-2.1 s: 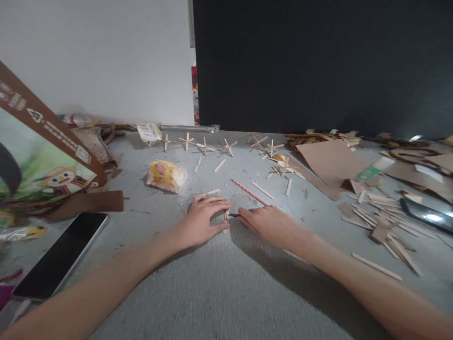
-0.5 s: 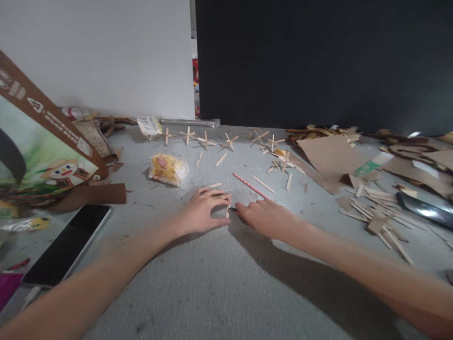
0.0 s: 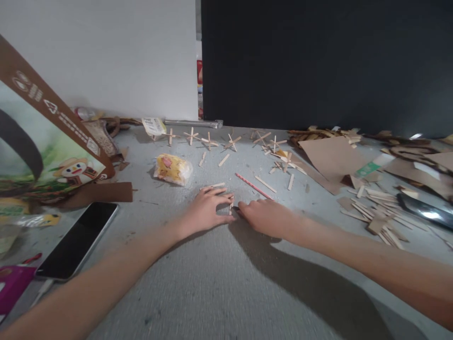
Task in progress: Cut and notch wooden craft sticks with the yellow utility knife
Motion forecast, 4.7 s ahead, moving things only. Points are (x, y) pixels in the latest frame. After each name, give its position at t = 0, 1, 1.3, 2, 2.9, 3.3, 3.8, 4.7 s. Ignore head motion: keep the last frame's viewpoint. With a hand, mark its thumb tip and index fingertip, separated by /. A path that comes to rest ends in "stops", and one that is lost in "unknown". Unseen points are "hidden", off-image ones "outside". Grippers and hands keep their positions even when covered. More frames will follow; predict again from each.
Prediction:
right hand: (247, 213)/(244, 212) (247, 216)/(239, 210) (245, 215)/(242, 214) (247, 221)/(246, 220) (245, 218)/(245, 217) (248, 219)/(244, 215) (250, 222)/(245, 218) unknown

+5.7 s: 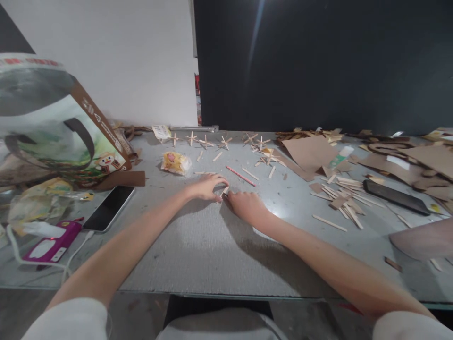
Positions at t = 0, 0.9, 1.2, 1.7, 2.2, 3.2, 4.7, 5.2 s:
yellow and black utility knife: (226, 197) (236, 196) (235, 198) (235, 196) (234, 196) (233, 195) (251, 205) (252, 209)
wooden craft stick: (224, 192) (226, 190) (226, 191) (224, 191) (224, 191) (222, 192) (237, 194) (239, 194)
left hand: (222, 202)/(229, 188) (226, 197)/(230, 191) (220, 200)/(229, 189) (219, 199)/(228, 191) (221, 198)/(228, 190) (222, 201)/(223, 190) (240, 204)/(242, 194) (239, 200)/(242, 196)
right hand: (230, 198)/(233, 199) (234, 197)/(241, 199) (233, 198)/(240, 202) (233, 198)/(239, 199) (232, 197)/(238, 199) (231, 197)/(236, 199) (245, 198)/(233, 195) (245, 200)/(234, 197)

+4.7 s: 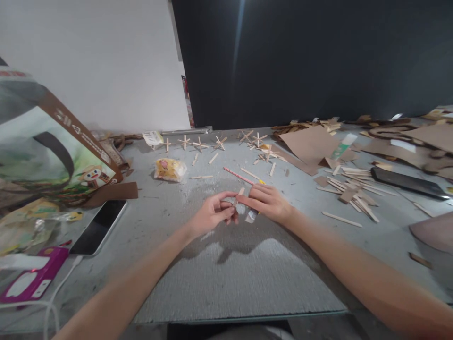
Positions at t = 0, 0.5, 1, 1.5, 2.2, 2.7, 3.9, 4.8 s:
yellow and black utility knife: (254, 210) (256, 215) (254, 216) (244, 197) (242, 198) (242, 198) (239, 196) (238, 196)
wooden craft stick: (238, 198) (240, 199) (241, 201) (227, 189) (234, 193) (235, 193) (228, 193) (227, 193)
left hand: (242, 210)/(243, 198) (241, 206)/(243, 201) (242, 209)/(244, 203) (232, 192)/(229, 198) (236, 196)/(236, 207) (237, 197)/(237, 208) (234, 199)/(231, 209) (234, 199)/(231, 211)

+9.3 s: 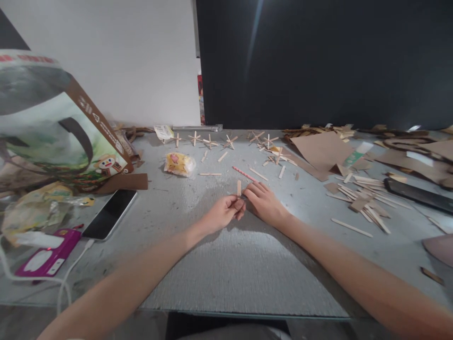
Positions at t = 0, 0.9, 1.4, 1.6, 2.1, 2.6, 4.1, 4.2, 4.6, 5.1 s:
yellow and black utility knife: (244, 196) (245, 197) (246, 194) (245, 198) (245, 195) (258, 189) (270, 196) (267, 198) (250, 184) (249, 178)
wooden craft stick: (239, 192) (240, 192) (239, 190) (240, 192) (239, 188) (224, 181) (237, 187) (235, 186) (229, 178) (230, 178)
left hand: (248, 198)/(240, 212) (247, 198)/(243, 213) (246, 197)/(241, 212) (248, 198)/(242, 213) (245, 193)/(241, 208) (233, 183)/(232, 196) (244, 192)/(242, 204) (242, 190)/(242, 203) (238, 180)/(234, 174) (238, 177)/(233, 169)
right hand: (247, 199)/(241, 201) (245, 198)/(241, 201) (246, 198)/(240, 199) (244, 198)/(241, 199) (243, 197)/(237, 195) (252, 190)/(248, 192) (255, 186)/(257, 194) (252, 190)/(255, 198) (245, 186)/(243, 183) (250, 179)/(241, 178)

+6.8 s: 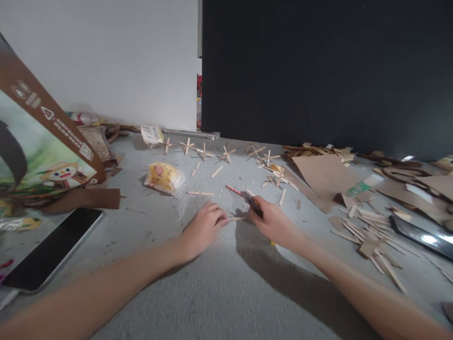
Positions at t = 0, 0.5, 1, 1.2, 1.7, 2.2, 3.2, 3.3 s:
yellow and black utility knife: (257, 208) (258, 243) (244, 244) (243, 242) (243, 242) (243, 242) (235, 233) (235, 231)
right hand: (250, 209)/(251, 212) (256, 247)/(255, 227) (243, 246)/(238, 223) (241, 244)/(237, 221) (241, 245)/(236, 222) stops

